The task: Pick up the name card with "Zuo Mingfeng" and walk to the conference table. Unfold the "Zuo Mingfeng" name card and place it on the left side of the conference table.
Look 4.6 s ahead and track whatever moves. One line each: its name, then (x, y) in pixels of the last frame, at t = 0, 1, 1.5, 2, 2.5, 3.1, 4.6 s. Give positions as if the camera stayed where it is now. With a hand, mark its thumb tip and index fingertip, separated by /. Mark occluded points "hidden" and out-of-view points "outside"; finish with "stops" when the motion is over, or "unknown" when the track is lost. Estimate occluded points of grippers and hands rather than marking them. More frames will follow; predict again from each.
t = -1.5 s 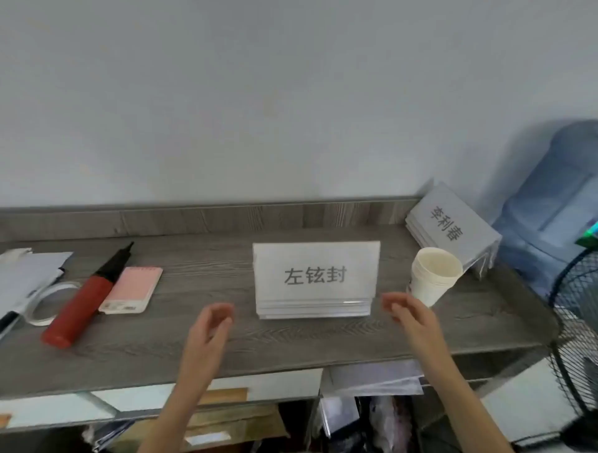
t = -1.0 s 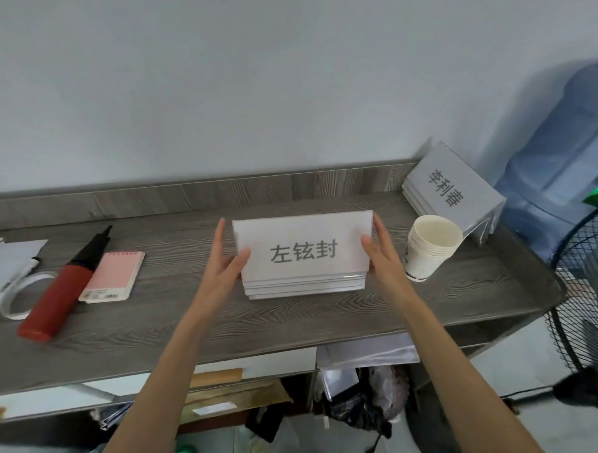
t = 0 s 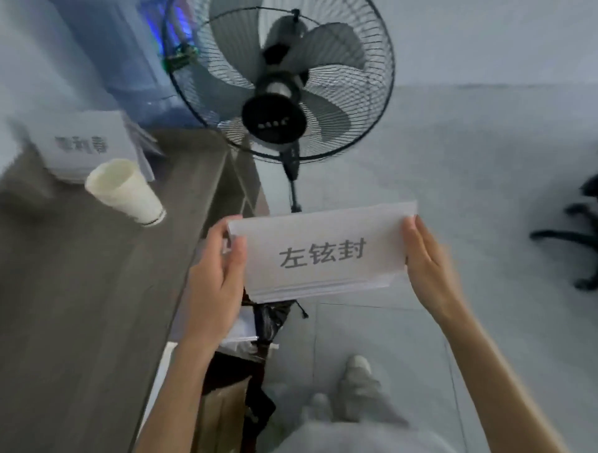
white name card 左铉封: (323, 250) outside outside outside outside outside outside
left hand: (244, 239)/(247, 221) outside outside outside outside outside outside
right hand: (403, 215)/(383, 219) outside outside outside outside outside outside

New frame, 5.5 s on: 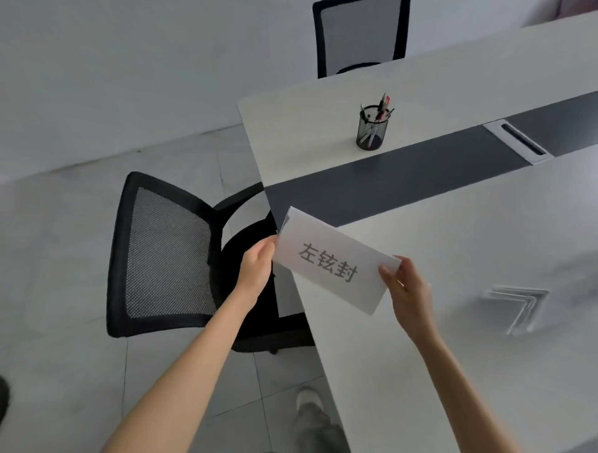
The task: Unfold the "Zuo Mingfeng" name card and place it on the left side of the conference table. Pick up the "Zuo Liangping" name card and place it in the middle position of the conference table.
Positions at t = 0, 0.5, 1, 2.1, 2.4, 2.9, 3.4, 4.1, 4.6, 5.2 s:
white name card 左铉封: (330, 262) (352, 192) (362, 173) (387, 173) (387, 166) stops
white name card 左亮平: (556, 290) (556, 290) (556, 290) (556, 290) (556, 290) (556, 290) (556, 290) (556, 290) (556, 290) outside
left hand: (274, 239)/(283, 231) (302, 188)/(306, 182) (320, 168)/(327, 158) (348, 167)/(358, 155) (343, 180)/(351, 180) (341, 349)/(354, 359) outside outside (567, 328)/(550, 307) (597, 265)/(591, 258)
right hand: (383, 267)/(382, 264) (383, 198)/(385, 198) (385, 182)/(408, 184) (390, 199)/(413, 189) (398, 237)/(407, 230) outside outside outside outside outside

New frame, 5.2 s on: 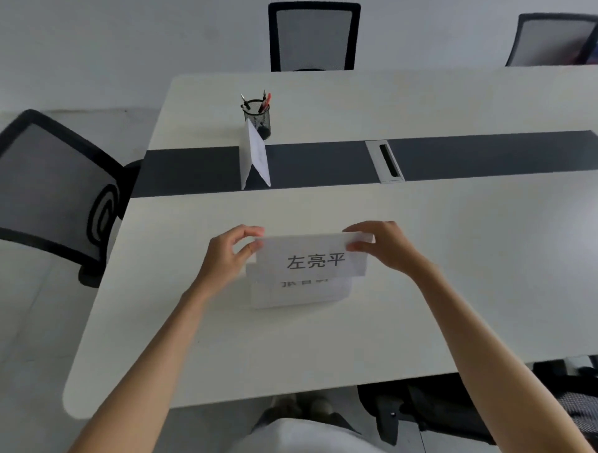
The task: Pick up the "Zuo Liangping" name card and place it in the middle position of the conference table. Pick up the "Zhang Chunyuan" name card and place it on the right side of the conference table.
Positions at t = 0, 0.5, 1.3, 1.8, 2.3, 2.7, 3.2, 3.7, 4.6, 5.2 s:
white name card 左亮平: (313, 259) (406, 224) (415, 190) (410, 188) (410, 188) (415, 185) stops
white name card 张春源: (302, 290) (302, 290) (302, 290) (302, 290) (302, 290) (302, 290) (302, 290) (305, 287) outside outside
left hand: (263, 242)/(265, 237) (373, 185)/(368, 188) (389, 173)/(387, 172) (381, 205)/(377, 192) (380, 205)/(372, 193) (381, 209)/(382, 207) (244, 258)/(245, 249) (242, 258)/(256, 252) outside outside
right hand: (347, 245)/(344, 231) (468, 237)/(463, 227) (457, 198)/(450, 191) (450, 204)/(442, 192) (450, 206)/(442, 196) (439, 231)/(429, 216) (356, 263)/(345, 267) (351, 257)/(341, 250) unknown

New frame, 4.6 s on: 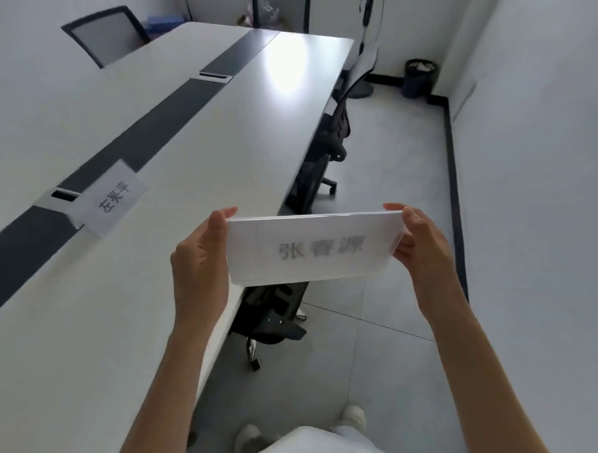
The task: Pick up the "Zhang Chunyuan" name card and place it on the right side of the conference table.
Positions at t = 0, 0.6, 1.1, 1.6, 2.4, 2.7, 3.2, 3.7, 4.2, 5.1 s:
white name card 张春源: (318, 248) (449, 204) (419, 107) (356, 74) (279, 92) (278, 94) (276, 81) (279, 49) (273, 60) (258, 54)
left hand: (216, 214)/(242, 203) (405, 164)/(411, 173) (383, 86)/(386, 95) (331, 71)/(324, 83) (263, 88)/(254, 111) (263, 100)/(254, 102) (258, 88)/(257, 74) (262, 43)/(259, 47) (259, 62)/(255, 64) (262, 65)/(254, 65)
right hand: (408, 215)/(379, 208) (506, 187)/(489, 187) (456, 85)/(443, 93) (365, 48)/(357, 58) (281, 69)/(275, 80) (282, 72)/(274, 75) (280, 71)/(274, 69) (286, 38)/(282, 41) (280, 47)/(275, 51) (278, 58)/(269, 56)

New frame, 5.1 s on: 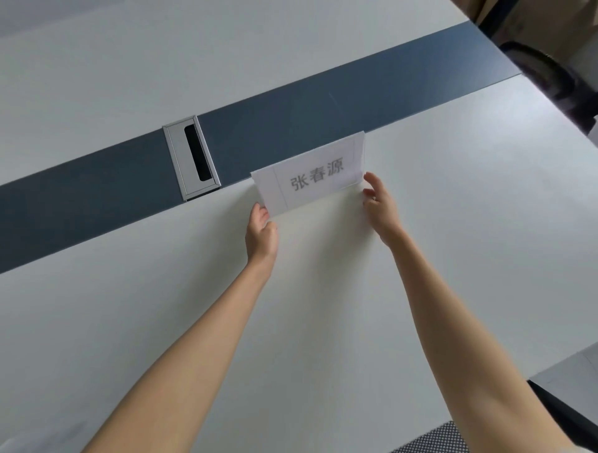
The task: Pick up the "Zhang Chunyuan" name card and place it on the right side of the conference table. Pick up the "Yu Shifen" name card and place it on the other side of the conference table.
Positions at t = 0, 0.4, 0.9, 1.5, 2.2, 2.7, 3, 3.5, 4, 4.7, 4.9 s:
white name card 张春源: (314, 175) (312, 165) (316, 161) stops
white name card 余世芬: (47, 441) (47, 441) (47, 441) (47, 441) outside outside outside outside outside outside outside
left hand: (275, 226)/(272, 201) (276, 222)/(277, 188) (261, 275)/(267, 253) outside outside outside outside outside outside outside outside
right hand: (371, 202)/(365, 175) (369, 198)/(362, 170) (328, 291)/(313, 264) outside/(122, 409) outside outside outside unknown

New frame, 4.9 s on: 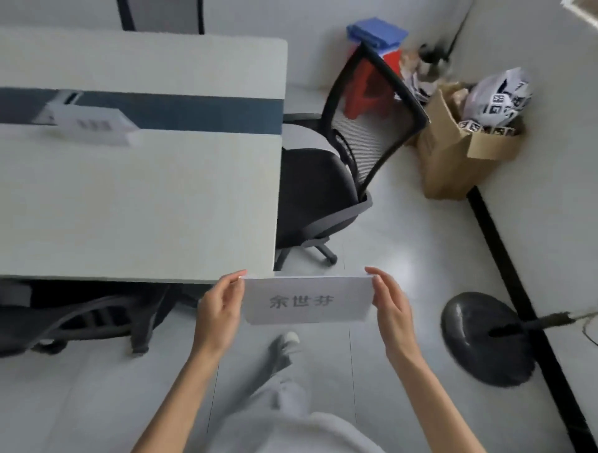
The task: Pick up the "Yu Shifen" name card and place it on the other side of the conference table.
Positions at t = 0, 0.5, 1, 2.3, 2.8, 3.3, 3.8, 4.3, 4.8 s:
white name card 余世芬: (305, 301) (237, 178) (224, 164) (205, 97) (227, 87) (229, 97) (196, 89) (167, 87) (167, 87)
left hand: (242, 278)/(250, 270) (185, 190)/(187, 188) (190, 184)/(188, 187) (185, 123)/(163, 117) (206, 104)/(198, 101) (230, 129)/(214, 125) (207, 120)/(187, 115) (183, 117)/(165, 111) (180, 115)/(170, 118)
right hand: (374, 275)/(360, 269) (274, 141)/(264, 143) (234, 131)/(224, 138) (229, 84)/(215, 77) (246, 81)/(236, 70) (258, 100)/(244, 93) (227, 93)/(210, 87) (198, 89)/(183, 86) (209, 91)/(198, 88)

